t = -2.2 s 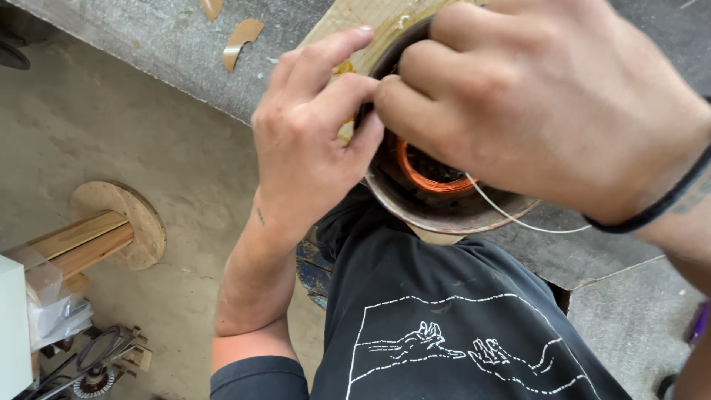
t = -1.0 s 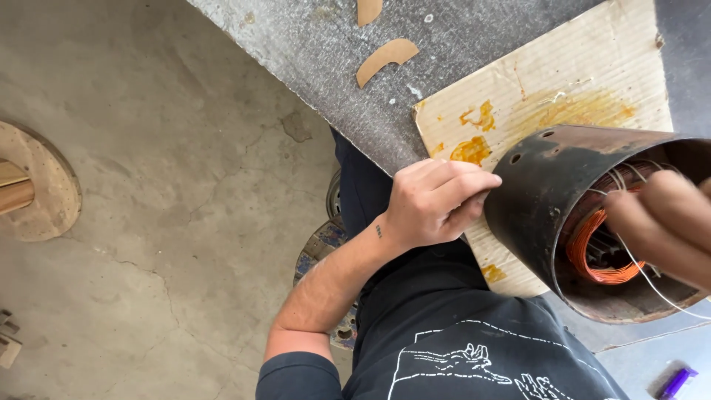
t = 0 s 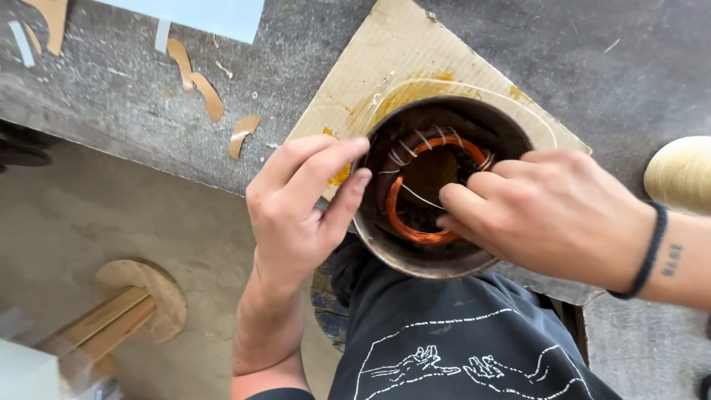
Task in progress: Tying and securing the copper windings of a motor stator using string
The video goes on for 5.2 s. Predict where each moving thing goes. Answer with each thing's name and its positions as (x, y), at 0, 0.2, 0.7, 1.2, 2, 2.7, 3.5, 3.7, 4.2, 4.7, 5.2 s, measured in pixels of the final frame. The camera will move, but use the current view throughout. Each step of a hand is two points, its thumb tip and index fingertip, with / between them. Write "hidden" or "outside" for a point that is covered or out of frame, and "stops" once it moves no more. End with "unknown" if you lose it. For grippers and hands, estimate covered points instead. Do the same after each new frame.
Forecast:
white lacing string: (467, 87) (560, 30) (447, 37) (501, 109) (405, 85) (541, 251) (575, 241) (575, 240) (569, 237) (546, 169) (468, 166)
copper wire needle: hidden hidden hidden hidden (433, 207) hidden hidden hidden hidden hidden (411, 329)
left hand: (359, 168)/(360, 150) (369, 158)/(353, 130) (367, 171)/(369, 168) (368, 176)/(371, 158) (324, 212)/(283, 154) (380, 209)/(384, 215) (396, 189)/(400, 180) (390, 187)/(396, 183) (399, 215)/(397, 174) (468, 342)/(483, 299) (400, 352)/(393, 325)
right hand: (471, 202)/(490, 212) (483, 161)/(486, 177) (431, 188)/(443, 201) (423, 208)/(438, 207) (495, 233)/(481, 228) unknown

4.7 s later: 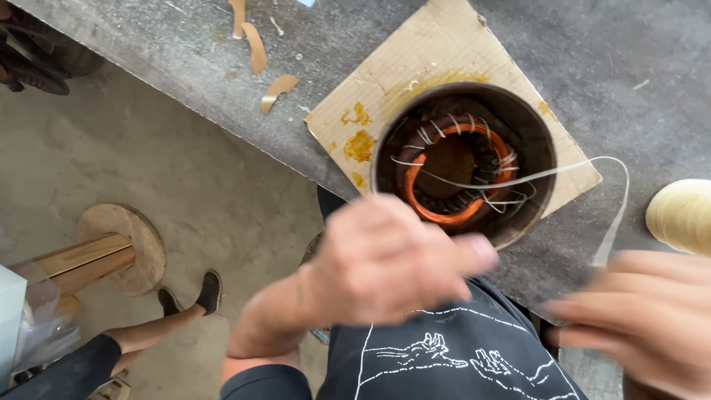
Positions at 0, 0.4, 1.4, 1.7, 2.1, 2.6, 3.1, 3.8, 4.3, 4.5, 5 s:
white lacing string: (561, 169) (491, 152) (494, 124) (498, 116) (465, 114) (425, 110) (463, 105) (541, 106) (485, 122) (452, 132) (515, 117)
copper wire needle: hidden (405, 290) (420, 259) (455, 200) (422, 190) (385, 179) (392, 173) (401, 164) (399, 158) hidden hidden
left hand: (464, 294)/(486, 258) (395, 302)/(391, 280) (362, 254)/(383, 243) (337, 207)/(345, 189) (354, 184)/(360, 177) (352, 186)/(361, 178) (356, 189)/(361, 168) (396, 169)/(396, 169) (393, 166)/(394, 163) (398, 170)/(396, 158) (347, 164)/(354, 188)
right hand: (553, 345)/(552, 302) (416, 308)/(428, 287) (465, 276)/(473, 257) (496, 214)/(495, 199) unknown

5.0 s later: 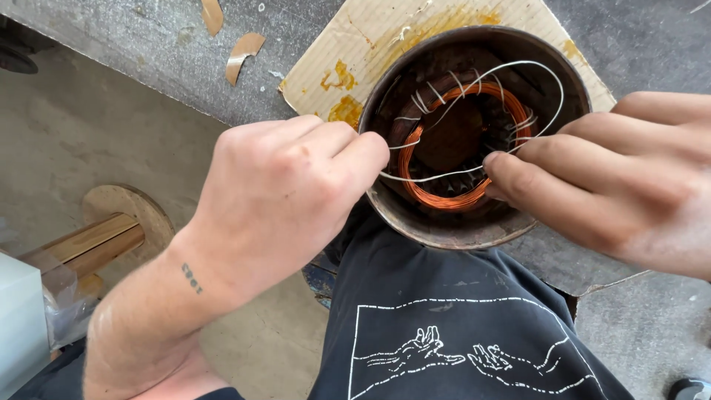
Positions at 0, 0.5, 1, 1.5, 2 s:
white lacing string: (550, 78) (442, 124) (438, 121) (540, 83) (496, 67)
left hand: (327, 154)/(337, 187) (384, 143)/(344, 155) (379, 148)/(369, 148) (387, 157)/(343, 173) (369, 154)/(342, 172)
right hand: (499, 178)/(501, 162) (435, 180)/(453, 165) (457, 144)/(494, 176) (437, 224)/(475, 213) (446, 136)/(472, 165)

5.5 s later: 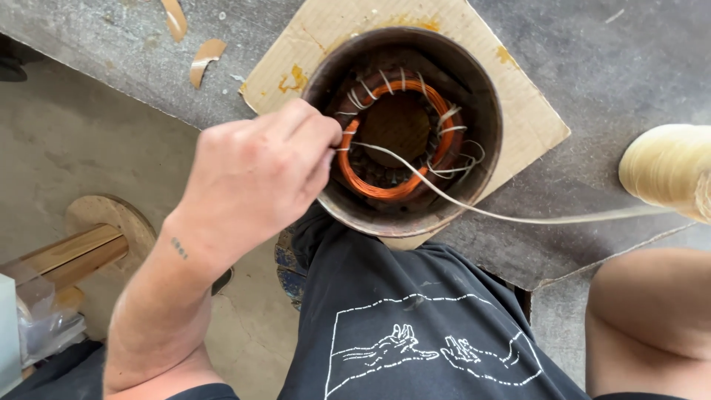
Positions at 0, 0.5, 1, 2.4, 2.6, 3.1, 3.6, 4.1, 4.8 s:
white lacing string: (478, 210) (498, 110) (466, 146) (378, 174) (387, 176) (396, 164) (337, 153) (355, 138) (351, 130)
copper wire needle: hidden hidden (629, 113) (518, 104) (546, 112) (562, 107) (494, 89) (514, 73) (512, 80)
left hand: (330, 142)/(321, 142) (326, 137)/(326, 149) (341, 114)/(346, 139) (334, 145)/(351, 147) (318, 144)/(341, 148) (355, 146)/(357, 140) (324, 156)/(307, 152) (306, 135)/(305, 154) (294, 126)/(296, 134)

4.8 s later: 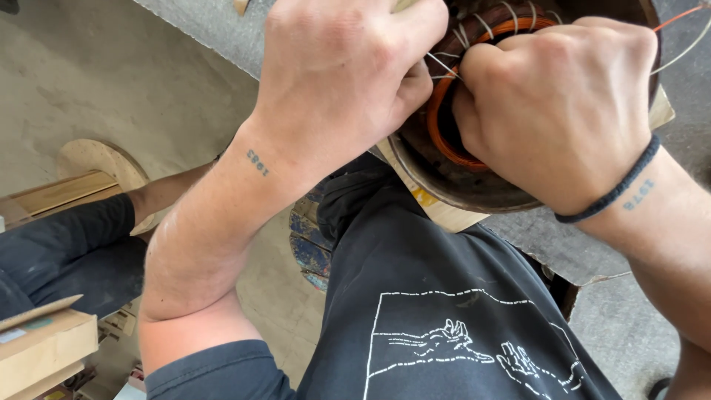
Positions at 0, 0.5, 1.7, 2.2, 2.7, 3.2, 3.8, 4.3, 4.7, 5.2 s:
white lacing string: (444, 67) (449, 92) (542, 114) (571, 145) (631, 248) (436, 209) (453, 240) (555, 172) (575, 156) (564, 159)
copper wire needle: (678, 18) outside outside outside (618, 130) (498, 170) (382, 126) (430, 98) hidden hidden
left hand: (381, 51)/(388, 58) (398, 84)/(387, 73) (420, 116)/(416, 103) (405, 83)/(401, 83) (526, 169)/(524, 110) (453, 242)/(433, 223) (347, 201)/(346, 192) (425, 145)/(418, 138) (483, 78)/(485, 76) (484, 94)/(483, 90)
right hand: (473, 77)/(516, 106) (481, 83)/(563, 133) (635, 147)/(655, 169) (709, 186)/(709, 181) unknown

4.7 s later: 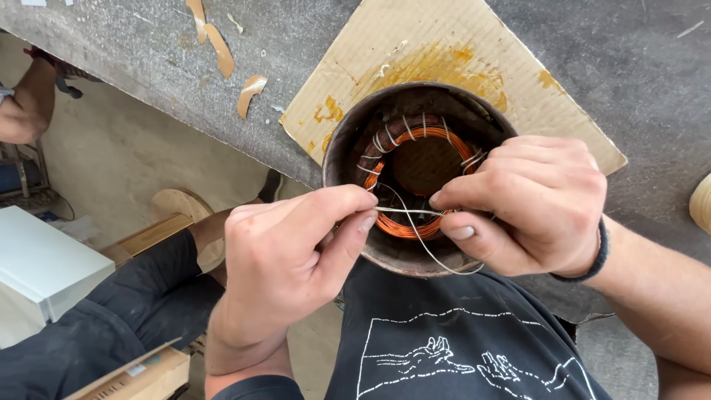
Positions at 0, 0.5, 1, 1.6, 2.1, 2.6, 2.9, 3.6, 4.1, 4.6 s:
white lacing string: (439, 261) (436, 261) (427, 258) (430, 261) (411, 265) (424, 263) (406, 267) (416, 251) (384, 257) (345, 288)
copper wire needle: hidden hidden hidden (337, 208) (329, 220) (335, 210) (326, 217) (328, 201) (311, 202) (426, 176)
left hand: (365, 207)/(369, 204) (376, 213)/(379, 207) (332, 232)/(335, 228) (339, 231)/(345, 229) (305, 238)/(305, 234) (335, 232)/(338, 227) (300, 238)/(300, 233) (330, 222)/(334, 218) (312, 227)/(316, 224) (342, 240)/(354, 225)
right hand: (454, 220)/(441, 199) (456, 225)/(441, 201) (457, 221)/(446, 199) (458, 214)/(449, 200) (457, 213)/(450, 201) (456, 213)/(449, 199) (457, 212)/(451, 200) (422, 191)/(428, 189) (426, 187)/(437, 202) (445, 179)/(460, 181)

